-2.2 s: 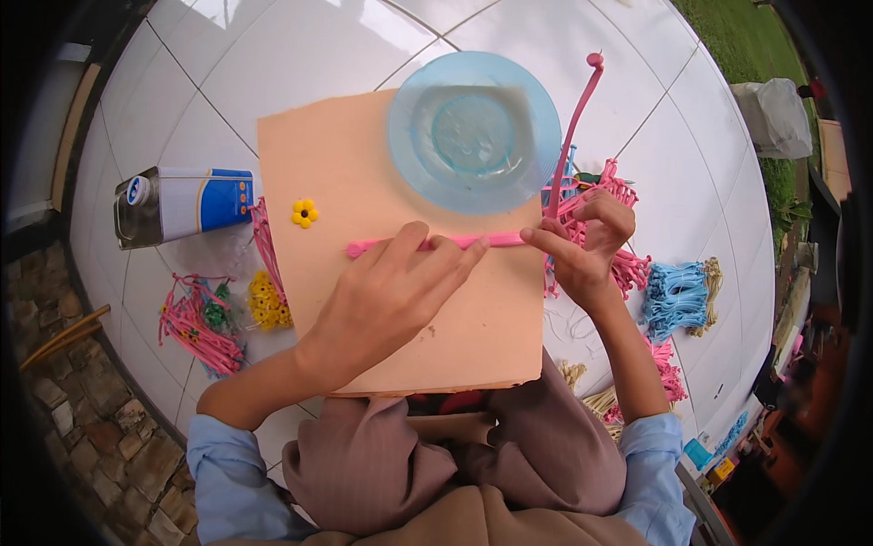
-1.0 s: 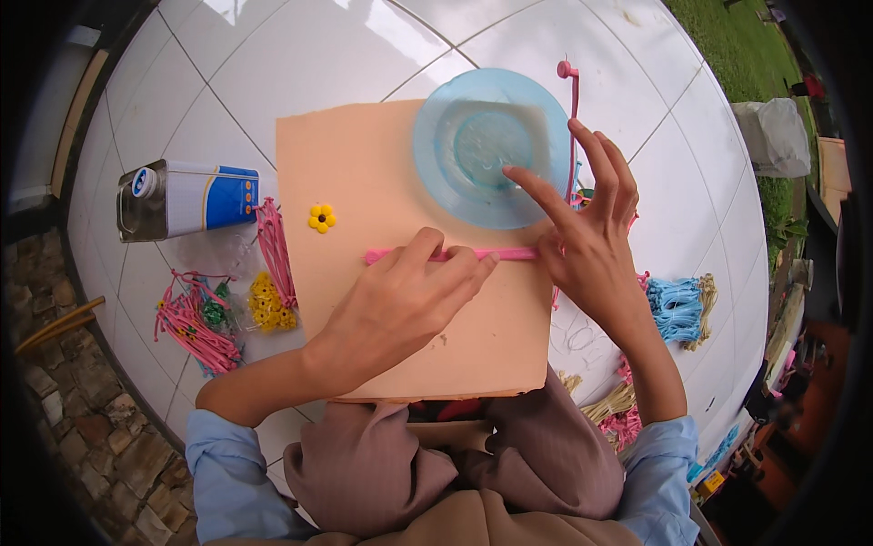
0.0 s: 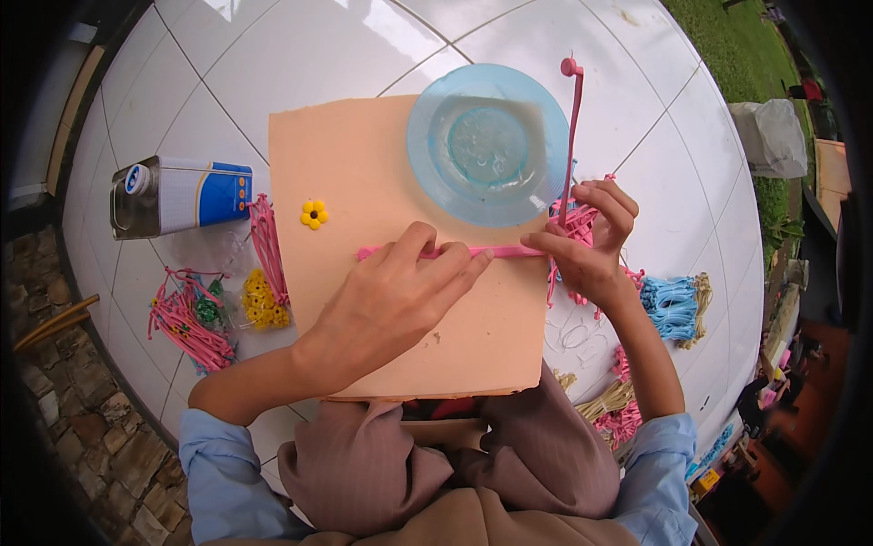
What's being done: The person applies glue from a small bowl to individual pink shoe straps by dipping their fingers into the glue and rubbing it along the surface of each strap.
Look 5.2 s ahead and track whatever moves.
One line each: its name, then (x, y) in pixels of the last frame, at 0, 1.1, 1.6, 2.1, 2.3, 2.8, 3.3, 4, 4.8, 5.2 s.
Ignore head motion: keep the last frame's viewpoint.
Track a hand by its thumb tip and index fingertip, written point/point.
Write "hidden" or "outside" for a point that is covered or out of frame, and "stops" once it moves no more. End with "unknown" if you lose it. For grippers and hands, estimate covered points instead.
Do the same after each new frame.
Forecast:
pink shoe strap: (503, 251) (746, 394) (809, 396) (757, 386) (740, 383) (733, 388) (730, 408) (683, 345) (714, 344) (717, 331)
left hand: (431, 289)/(485, 251) (755, 444)/(755, 463) (729, 448)/(717, 420) unknown
right hand: (551, 221)/(530, 235) (788, 342)/(815, 274) (783, 433)/(824, 361) (755, 374)/(766, 331) (746, 380)/(770, 326) (721, 376)/(784, 308) (716, 414)/(768, 326) (653, 376)/(743, 289) (719, 334)/(744, 273) (741, 373)/(779, 259)

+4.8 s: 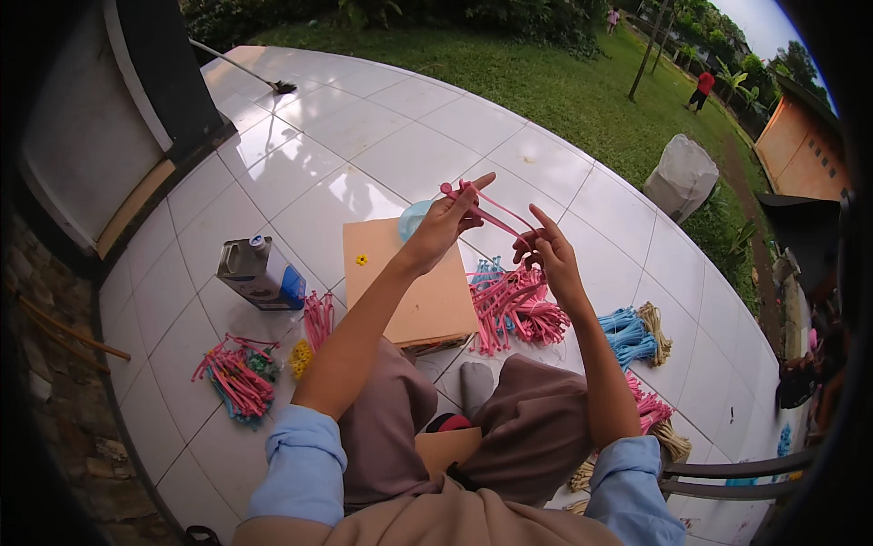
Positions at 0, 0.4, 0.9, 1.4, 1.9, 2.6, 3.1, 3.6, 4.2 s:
pink shoe strap: (510, 228) (505, 222) (492, 245) (451, 267) stops
left hand: (471, 185)/(493, 181) (451, 186)/(463, 187) (436, 203)/(443, 203) (400, 281)/(422, 273) (390, 284)/(413, 275) (408, 297)/(423, 276) (422, 300)/(433, 272) stops
right hand: (538, 239)/(528, 211) (539, 232)/(538, 194) (505, 271)/(511, 211) (468, 269)/(470, 249) (462, 273)/(473, 259) (462, 294)/(474, 270) (466, 285)/(459, 255) (462, 291)/(461, 261) (465, 292)/(448, 268)

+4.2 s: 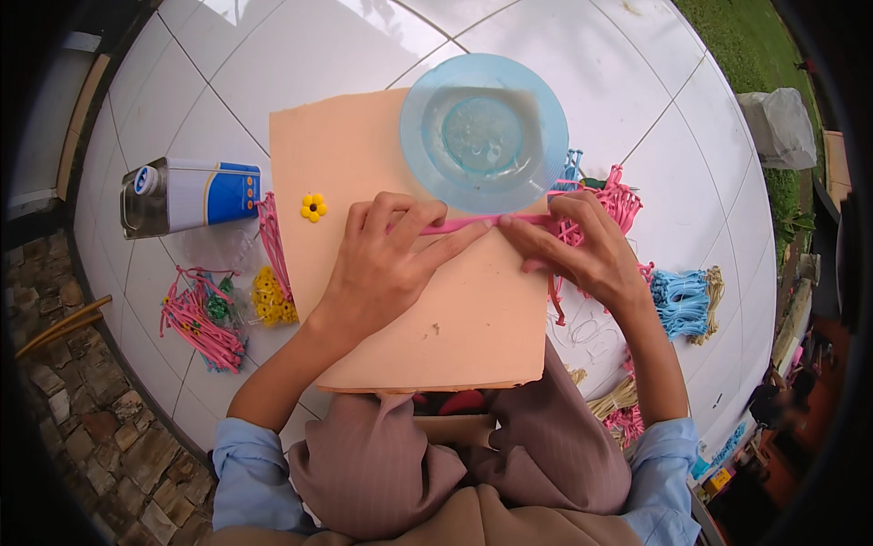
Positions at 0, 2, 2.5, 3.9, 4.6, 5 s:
pink shoe strap: (507, 218) (517, 227) (614, 368) (246, 289) hidden hidden
left hand: (442, 265)/(469, 226) (441, 263)/(474, 231) (461, 350)/(466, 328) (222, 280)/(223, 267) (576, 226)/(580, 210) (577, 223)/(582, 204)
right hand: (530, 262)/(510, 223) (543, 245)/(564, 215) (689, 383)/(745, 353) (275, 310)/(273, 269) (588, 234)/(605, 219) (584, 215)/(613, 203)

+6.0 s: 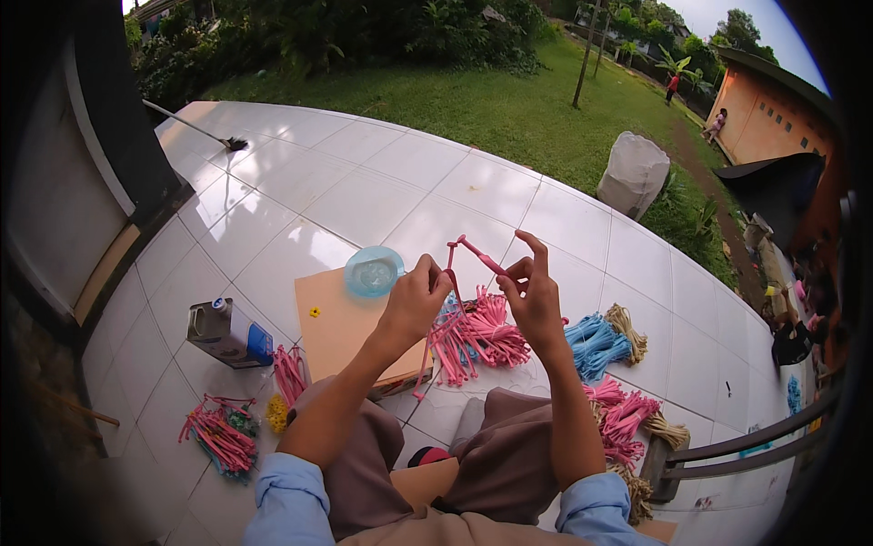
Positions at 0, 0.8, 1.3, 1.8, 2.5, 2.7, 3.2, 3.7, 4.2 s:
pair of pink shoe straps: (480, 259) (452, 227) (493, 245) (455, 301) (448, 280) (428, 284) (405, 319) stops
left hand: (450, 280)/(436, 277) (432, 264)/(442, 258) (456, 283)/(463, 297) (406, 232)/(425, 227) (378, 298)/(375, 290) (356, 297)/(359, 287) (354, 337)/(371, 326) stops
right hand: (503, 279)/(522, 232) (504, 251)/(528, 219) (511, 246)/(507, 220) (512, 267)/(505, 240) (487, 219)/(482, 221) (468, 231)/(463, 239) (433, 282)/(426, 278) (425, 280)/(421, 276) (423, 281)/(420, 276)

